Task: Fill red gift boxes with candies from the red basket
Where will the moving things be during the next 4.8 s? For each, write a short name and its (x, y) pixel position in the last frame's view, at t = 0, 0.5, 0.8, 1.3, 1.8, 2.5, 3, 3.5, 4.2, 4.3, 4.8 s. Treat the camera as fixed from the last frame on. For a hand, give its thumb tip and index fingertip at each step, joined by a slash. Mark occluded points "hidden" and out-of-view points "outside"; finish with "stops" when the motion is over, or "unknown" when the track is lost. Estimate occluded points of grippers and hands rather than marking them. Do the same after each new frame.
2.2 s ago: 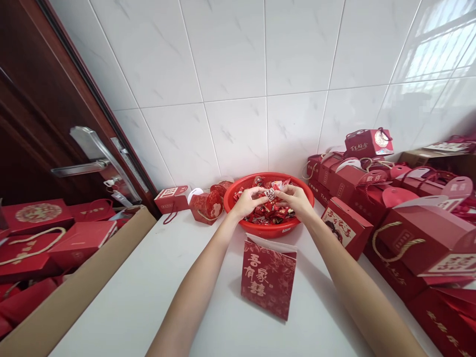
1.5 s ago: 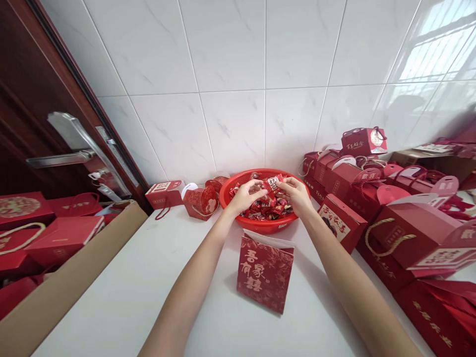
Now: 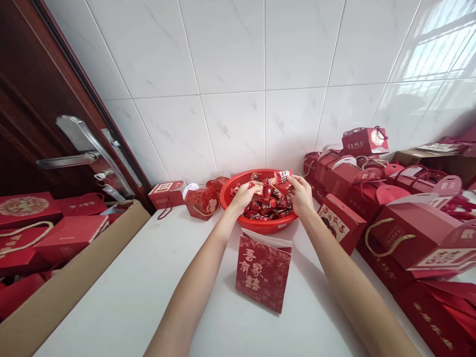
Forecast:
red floral gift box with gold characters: (263, 272) (263, 272) (263, 272) (263, 272) (263, 272) (262, 273) (259, 281) (260, 280) (257, 275) (256, 269) (258, 241)
handful of red and white wrapped candies: (283, 179) (282, 179) (283, 181) (281, 181) (289, 177) (297, 278) (293, 293) (294, 284) (294, 272) (292, 270) (275, 210)
small bunch of red and gold wrapped candies: (257, 187) (266, 203) (259, 190) (254, 184) (241, 179) (247, 234) (248, 240) (250, 235) (243, 241) (243, 241) hidden
left hand: (262, 189)/(263, 188) (272, 214)/(274, 214) (265, 188)/(264, 187) (258, 182)/(259, 182) (244, 174)/(248, 174) (260, 231)/(263, 239) (265, 250)/(270, 247) (253, 244)/(277, 226) (254, 248)/(269, 254) (253, 248)/(269, 253) (252, 226)/(257, 226)
right hand: (286, 175)/(291, 179) (286, 176)/(290, 179) (286, 176)/(291, 179) (283, 177)/(287, 180) (289, 166)/(292, 169) (295, 277)/(300, 278) (290, 304)/(283, 307) unknown

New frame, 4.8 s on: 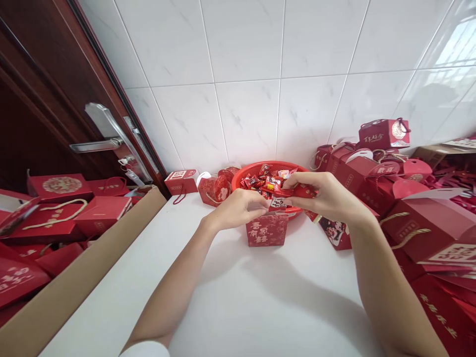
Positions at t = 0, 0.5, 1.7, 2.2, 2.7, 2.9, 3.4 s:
red floral gift box with gold characters: (267, 228) (265, 227) (266, 229) (265, 227) (267, 228) (265, 224) (265, 218)
left hand: (264, 212)/(269, 212) (262, 208)/(266, 205) (260, 220)/(270, 204) (267, 213)/(272, 205) (262, 208)/(271, 191) (264, 197)/(269, 191) (258, 192)/(263, 193)
right hand: (286, 198)/(285, 194) (277, 195)/(277, 194) (354, 235)/(339, 229) outside (430, 224)/(413, 229) (300, 181)/(302, 188) (272, 192)/(281, 201)

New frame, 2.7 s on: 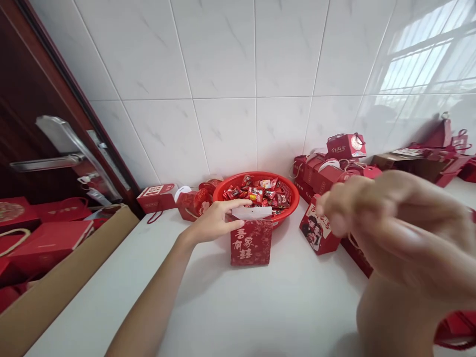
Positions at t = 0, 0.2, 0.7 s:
left hand: (243, 221)/(252, 202) (244, 210)/(250, 203) (237, 206)/(243, 206)
right hand: (364, 231)/(357, 235) (273, 194)/(277, 200) (250, 205)/(261, 213)

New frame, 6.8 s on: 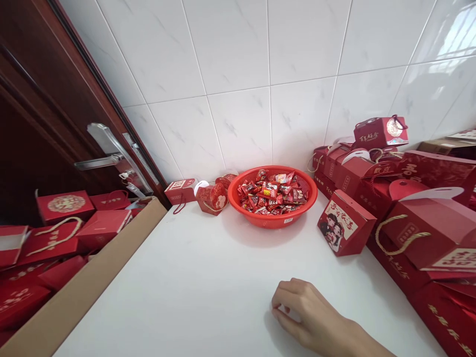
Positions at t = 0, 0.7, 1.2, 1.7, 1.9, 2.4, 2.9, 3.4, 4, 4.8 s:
red gift box with cord handle and white flaps: hidden (130, 250) (167, 241) (250, 271) (272, 272) (271, 263) (266, 274) (263, 266) (262, 260) (262, 258)
small red gift box with cartoon couple: hidden (186, 224) (209, 218) stops
right hand: (281, 310)/(279, 320) (281, 307)/(279, 316) (257, 267)/(255, 255) (271, 237)/(291, 253) (285, 231)/(307, 243) (298, 255)/(284, 236) (279, 271)/(274, 246) (283, 259)/(281, 250) (285, 237)/(291, 239) (279, 215)/(274, 208)

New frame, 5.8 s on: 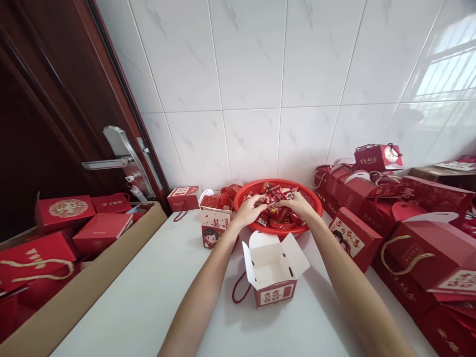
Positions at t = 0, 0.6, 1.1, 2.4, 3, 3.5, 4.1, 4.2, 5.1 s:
left hand: (265, 206)/(268, 198) (266, 203)/(266, 198) (268, 204)/(267, 198) (260, 208)/(265, 203) (266, 232)/(269, 231) stops
right hand: (275, 205)/(275, 199) (270, 210)/(280, 211) (271, 210)/(278, 207) (281, 197)/(284, 197) stops

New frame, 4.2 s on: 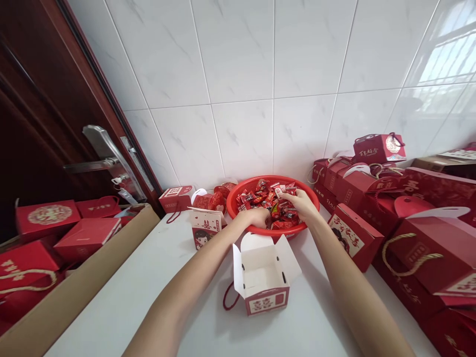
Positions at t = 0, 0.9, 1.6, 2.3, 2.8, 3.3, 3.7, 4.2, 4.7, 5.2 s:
handful of red wrapped candies: (285, 191) (285, 192) (283, 189) (295, 181) (300, 179) (296, 182) (293, 183) (293, 183) (298, 183) (300, 183)
right hand: (277, 194)/(281, 194) (276, 194)/(280, 194) (269, 197)/(272, 195) (285, 188)/(291, 185) (284, 187)/(294, 184) (282, 189)/(290, 186) (282, 192)/(288, 188) (281, 191)/(288, 189) (283, 192)/(292, 188) (288, 191)/(293, 187)

